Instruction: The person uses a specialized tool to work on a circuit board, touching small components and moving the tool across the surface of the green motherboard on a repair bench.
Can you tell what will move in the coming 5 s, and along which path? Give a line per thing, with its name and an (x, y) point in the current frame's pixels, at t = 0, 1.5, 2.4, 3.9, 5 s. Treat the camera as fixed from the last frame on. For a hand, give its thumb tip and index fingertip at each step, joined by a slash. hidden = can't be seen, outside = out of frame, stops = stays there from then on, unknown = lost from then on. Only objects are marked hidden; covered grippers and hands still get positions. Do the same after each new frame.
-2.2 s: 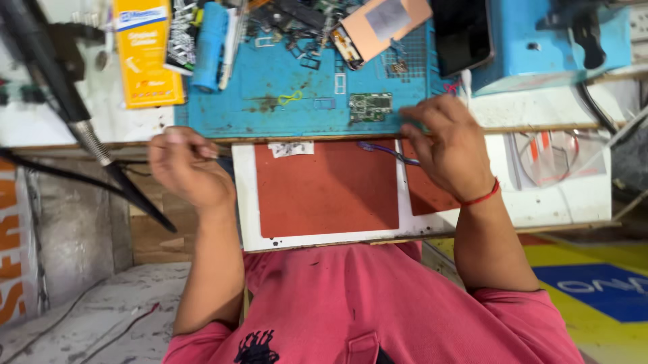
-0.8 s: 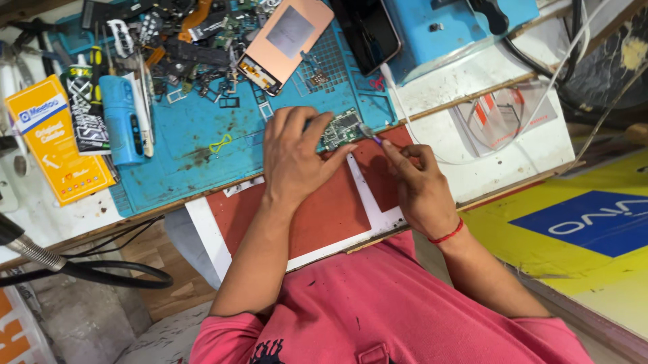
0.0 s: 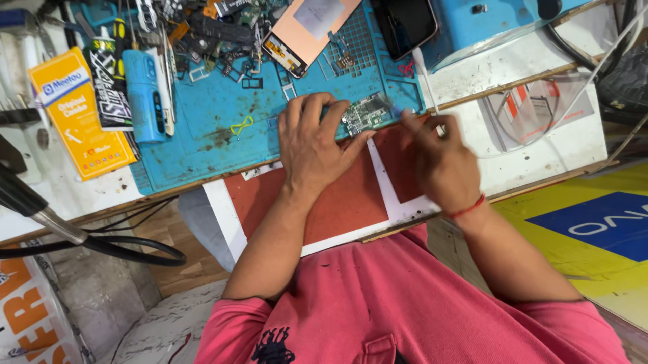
green circuit board: (367, 114) (393, 162) (386, 122) (379, 115) (379, 115)
purple toothbrush: (403, 115) (423, 164) (414, 134) (402, 132) (401, 137)
left hand: (370, 133)/(347, 103) (394, 185)/(377, 160) (387, 141)/(367, 109) (378, 138)/(361, 100) (375, 139)/(359, 105)
right hand: (422, 142)/(405, 112) (451, 175)/(432, 164) (437, 154)/(420, 135) (424, 148)/(407, 132) (428, 154)/(406, 138)

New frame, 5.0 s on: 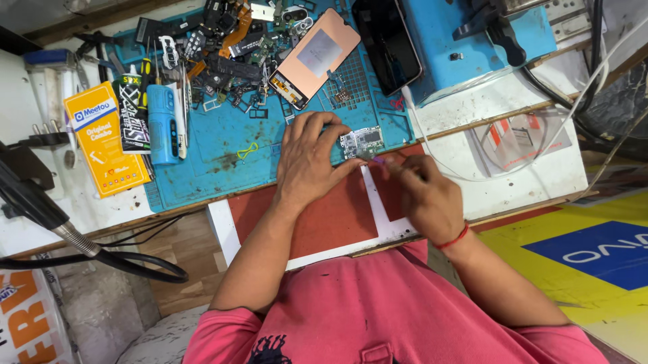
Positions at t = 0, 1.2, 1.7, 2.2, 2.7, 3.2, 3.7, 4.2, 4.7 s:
purple toothbrush: (383, 163) (390, 152) (384, 157) (382, 152) (384, 153) (388, 156) (392, 155) (398, 131) (375, 158)
right hand: (410, 179)/(388, 164) (411, 169)/(390, 151) (408, 170)/(389, 157) (407, 169)/(387, 155) (408, 170)/(388, 154) (411, 172)/(392, 156) (414, 176)/(394, 152) (420, 149)/(404, 130) (398, 170)/(377, 153)

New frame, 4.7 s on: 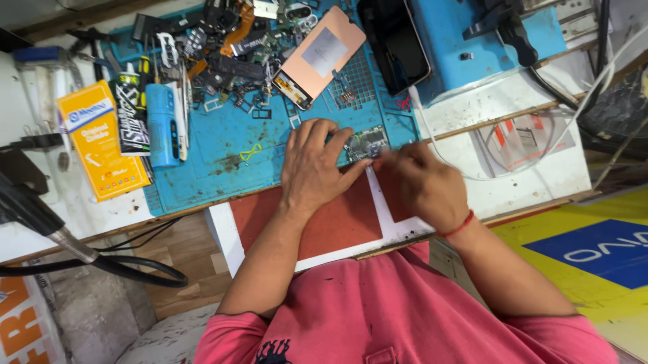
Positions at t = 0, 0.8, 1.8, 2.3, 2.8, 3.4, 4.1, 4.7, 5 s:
green circuit board: (367, 144) (359, 143) (358, 146) (357, 146) (360, 144) (360, 146) (357, 151) (360, 150) (359, 156)
purple toothbrush: (381, 159) (384, 162) (372, 161) (371, 157) (395, 144) (367, 163) (380, 164) (394, 143) (390, 146)
left hand: (368, 162)/(349, 129) (369, 161)/(343, 136) (363, 166)/(341, 140) (361, 165)/(342, 138) (368, 166)/(342, 139) (362, 164)/(340, 140) (358, 173)/(345, 143) stops
right hand: (404, 170)/(383, 153) (402, 187)/(388, 162) (401, 186)/(373, 159) (391, 182)/(373, 157) (415, 171)/(397, 142) (389, 189)/(369, 162) (410, 183)/(380, 161) (413, 163)/(395, 138) (420, 162)/(393, 141)

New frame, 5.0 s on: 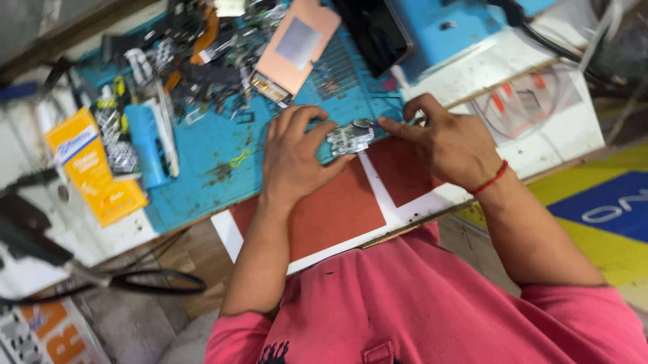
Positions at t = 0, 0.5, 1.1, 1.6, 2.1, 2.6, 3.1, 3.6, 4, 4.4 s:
purple toothbrush: (382, 123) (364, 132) (363, 134) (388, 131) (366, 132) (376, 125) (385, 132) (388, 127) (376, 147) (378, 137)
left hand: (349, 158)/(334, 127) (346, 151)/(331, 144) (346, 155)/(329, 149) (345, 158)/(327, 154) (342, 156)/(325, 154) (343, 157)/(324, 157) (350, 161)/(329, 133) stops
right hand: (416, 136)/(384, 117) (399, 145)/(360, 128) (399, 143)/(359, 134) (418, 139)/(387, 124) (398, 146)/(365, 128) (402, 141)/(375, 124) (411, 153)/(385, 129) (415, 153)/(391, 123) (400, 177)/(378, 143) (398, 172)/(376, 132)

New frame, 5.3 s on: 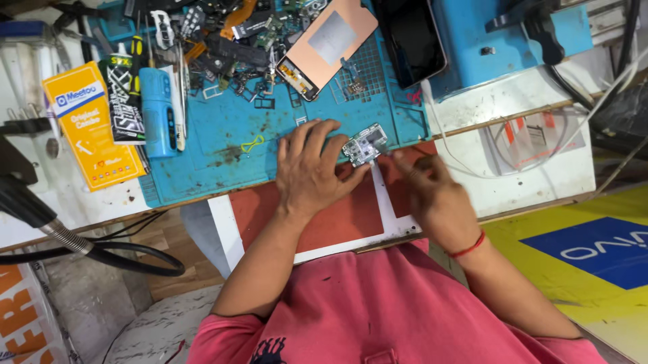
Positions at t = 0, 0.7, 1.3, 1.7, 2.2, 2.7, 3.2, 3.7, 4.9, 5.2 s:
green circuit board: (364, 145) (364, 147) (364, 151) (366, 147) (367, 149) (318, 175) (318, 175) (318, 175) (368, 146) (366, 147)
purple toothbrush: (391, 156) (375, 158) (399, 138) (381, 151) (380, 156) (385, 148) (354, 150) (385, 144) (399, 149) (403, 142)
left hand: (364, 162)/(342, 137) (363, 164)/(345, 136) (358, 166)/(347, 138) (362, 169)/(351, 136) (363, 170)/(352, 136) (370, 173)/(355, 148) outside outside/(441, 356) (371, 169)/(353, 131) (370, 169)/(349, 138)
right hand: (414, 186)/(393, 152) (400, 179)/(378, 157) (422, 164)/(396, 143) (420, 172)/(386, 150) (414, 175)/(384, 156) (416, 165)/(387, 146) (379, 169)/(355, 152) (412, 167)/(386, 143) (423, 169)/(399, 150) (428, 165)/(403, 140)

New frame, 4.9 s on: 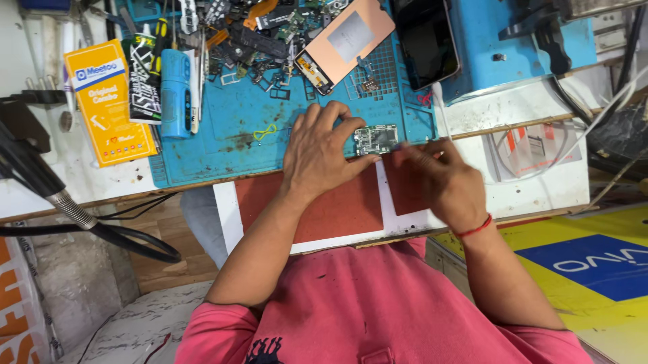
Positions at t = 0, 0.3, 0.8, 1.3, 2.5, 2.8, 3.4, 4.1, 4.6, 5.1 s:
purple toothbrush: (403, 147) (408, 140) (413, 132) (394, 149) (406, 127) (379, 148) (396, 145) (395, 150) (382, 155) (386, 152)
right hand: (425, 168)/(403, 147) (429, 164)/(408, 138) (432, 165)/(413, 130) (408, 176)/(395, 150) (432, 149)/(411, 126) (405, 167)/(381, 148) (424, 161)/(402, 138) (423, 168)/(403, 156) (402, 172)/(387, 161) (398, 156)/(390, 149)

